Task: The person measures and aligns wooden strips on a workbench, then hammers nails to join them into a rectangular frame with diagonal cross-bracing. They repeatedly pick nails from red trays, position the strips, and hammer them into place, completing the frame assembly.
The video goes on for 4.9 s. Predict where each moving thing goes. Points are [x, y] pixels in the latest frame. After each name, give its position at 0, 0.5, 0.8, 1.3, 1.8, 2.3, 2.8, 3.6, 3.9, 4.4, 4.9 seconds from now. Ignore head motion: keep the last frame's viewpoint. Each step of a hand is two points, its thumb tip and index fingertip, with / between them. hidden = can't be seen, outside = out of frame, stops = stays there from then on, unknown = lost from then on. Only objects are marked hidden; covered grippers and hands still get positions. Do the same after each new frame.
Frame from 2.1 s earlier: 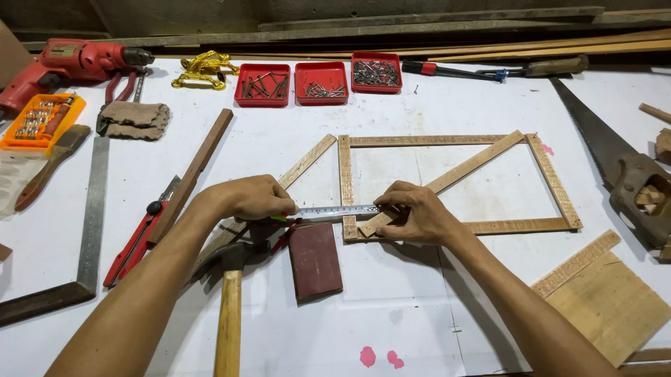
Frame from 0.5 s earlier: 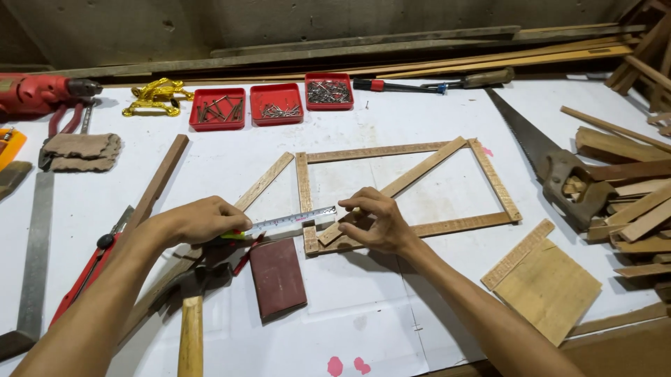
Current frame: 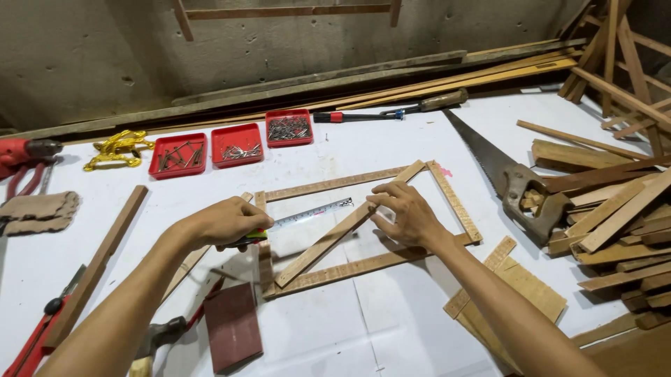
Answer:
green and black tape measure: [245, 239] [318, 204] [329, 192] [335, 195] [338, 191] [341, 193] [345, 190] [354, 193] [353, 192] [341, 184] [236, 205]
light wooden brace strip: [350, 223] [347, 234] [355, 229] [358, 228] [356, 229] [354, 236] [363, 231] [370, 227] [368, 229] [351, 235] [361, 225]
left hand: [270, 221]/[269, 233] [344, 181]/[341, 196] [356, 170]/[352, 186] [360, 173]/[355, 186] [362, 172]/[354, 188] [363, 172]/[349, 188] [373, 169]/[362, 183] [385, 171]/[365, 187] [383, 173]/[369, 187] [365, 171]/[361, 178] [258, 204]/[243, 181]
right hand: [373, 218]/[371, 202] [388, 210]/[388, 187] [392, 204]/[393, 185] [392, 206]/[393, 186] [394, 206]/[396, 186] [391, 207]/[392, 187] [394, 210]/[396, 187] [395, 211]/[397, 189] [395, 212]/[397, 189] [383, 211]/[382, 190] [322, 198]/[333, 205]

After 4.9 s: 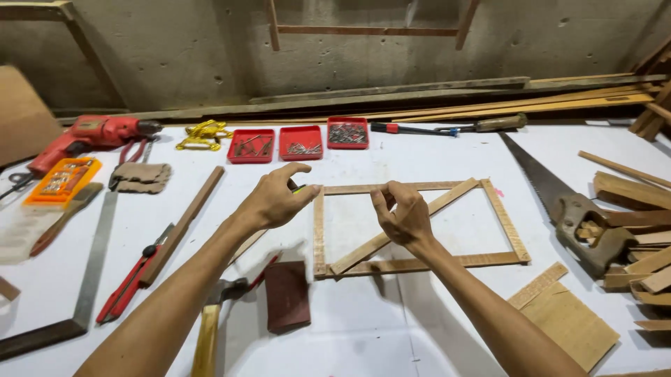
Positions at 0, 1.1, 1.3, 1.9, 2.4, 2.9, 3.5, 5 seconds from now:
green and black tape measure: [292, 193] [237, 220] [236, 219] [231, 216] stops
left hand: [318, 189]/[305, 169] [247, 229]/[234, 216] [257, 220]/[249, 206] [294, 167]/[288, 160] [293, 146]/[290, 144] [289, 143]/[289, 139] [289, 139]/[290, 133] [311, 270]/[309, 249]
right hand: [372, 193]/[381, 202] [253, 240]/[253, 218] [273, 230]/[267, 210] [324, 159]/[324, 149] [315, 144]/[310, 138] [305, 143]/[308, 139] [304, 134]/[307, 133] [357, 252]/[350, 249]

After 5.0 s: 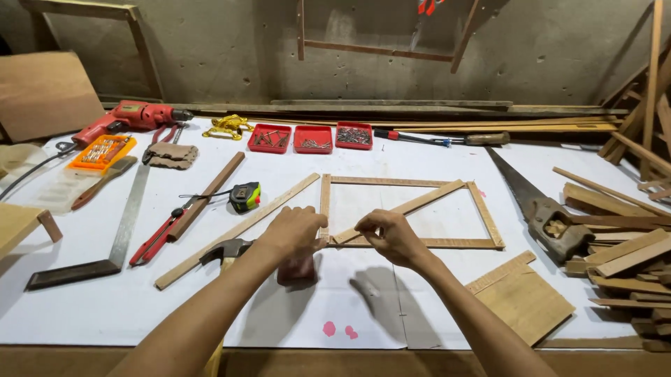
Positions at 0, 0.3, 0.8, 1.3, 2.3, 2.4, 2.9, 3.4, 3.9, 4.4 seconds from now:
claw hammer with wooden handle: [224, 274] [224, 274] [224, 274] [224, 274] [224, 274] [224, 274] [224, 274] [219, 305] [207, 304] [248, 253]
left hand: [322, 245]/[322, 227] [341, 248]/[335, 232] [348, 246]/[341, 239] [346, 247]/[343, 240] [352, 238]/[346, 236] [352, 238]/[346, 236] [287, 228]/[282, 229] [230, 266]/[218, 265] [229, 283]/[218, 263] [280, 237]/[276, 216]
right hand: [364, 232]/[358, 229] [364, 223]/[361, 221] [354, 236]/[353, 234] [352, 237]/[350, 236] [360, 236]/[359, 236] [359, 236]/[358, 235] [312, 228]/[311, 221] [250, 248]/[239, 230] [246, 243]/[242, 229] [312, 223]/[310, 199]

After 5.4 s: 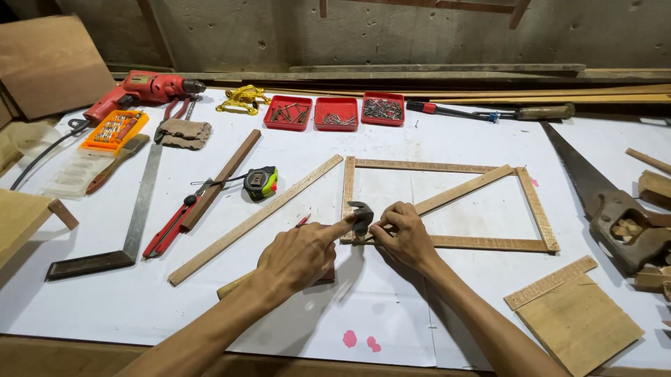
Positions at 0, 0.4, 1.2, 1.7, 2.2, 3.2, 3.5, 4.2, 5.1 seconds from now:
claw hammer with wooden handle: [299, 253] [303, 256] [308, 250] [296, 260] [235, 281] [246, 280] [255, 254] stops
left hand: [328, 247]/[351, 218] [331, 248]/[356, 217] [335, 244]/[355, 208] [324, 251]/[329, 226] [262, 260]/[262, 240] [287, 250]/[276, 238] [314, 196]/[309, 185] [333, 114]/[336, 112] [330, 109]/[337, 107]
right hand: [373, 229]/[379, 230] [373, 228]/[380, 229] [374, 230]/[380, 231] [375, 229]/[380, 230] [292, 241]/[292, 225] [333, 211]/[334, 198] [354, 158]/[354, 150] [359, 110]/[356, 108] [358, 112]/[350, 110]

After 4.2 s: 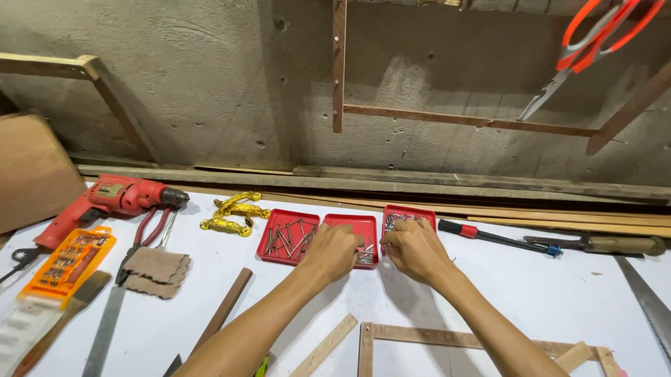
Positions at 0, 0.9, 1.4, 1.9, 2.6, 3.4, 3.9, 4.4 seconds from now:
light wooden brace strip: [568, 360] [568, 360] [568, 360] [568, 360] [568, 360] outside outside outside
small steel nail: hidden hidden hidden [388, 282] outside outside [619, 350] [612, 349]
left hand: [353, 252]/[358, 247] [350, 240]/[358, 236] [359, 239]/[363, 233] [384, 294]/[383, 284] outside outside [556, 350]/[554, 341] [547, 344]/[544, 341]
right hand: [389, 251]/[385, 244] [386, 245]/[374, 237] [376, 240]/[376, 237] [396, 282]/[393, 280] outside outside [627, 357]/[618, 349] [621, 353]/[610, 348]

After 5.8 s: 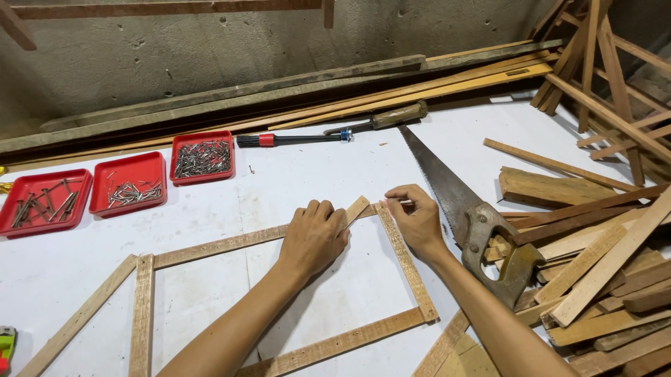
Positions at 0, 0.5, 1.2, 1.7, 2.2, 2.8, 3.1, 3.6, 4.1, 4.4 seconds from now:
small steel nail: [405, 202] [379, 209] [371, 222] [371, 222] [371, 222] [371, 222] [371, 222] [371, 222] [371, 222] hidden
left hand: [345, 232]/[339, 221] [343, 234]/[342, 219] [357, 220]/[357, 203] [354, 213]/[349, 214] [355, 208]/[351, 207] [358, 205]/[353, 203] [358, 205]/[352, 203] [358, 206]/[355, 203] [364, 219]/[363, 194] [351, 214]/[353, 204]
right hand: [389, 201]/[386, 199] [388, 215]/[386, 210] [376, 221]/[384, 203] [385, 218]/[386, 203] [383, 218]/[387, 202] [384, 198]/[384, 206] [381, 200]/[382, 207] [384, 196]/[385, 206] [383, 204]/[384, 204] [384, 204]/[382, 200]

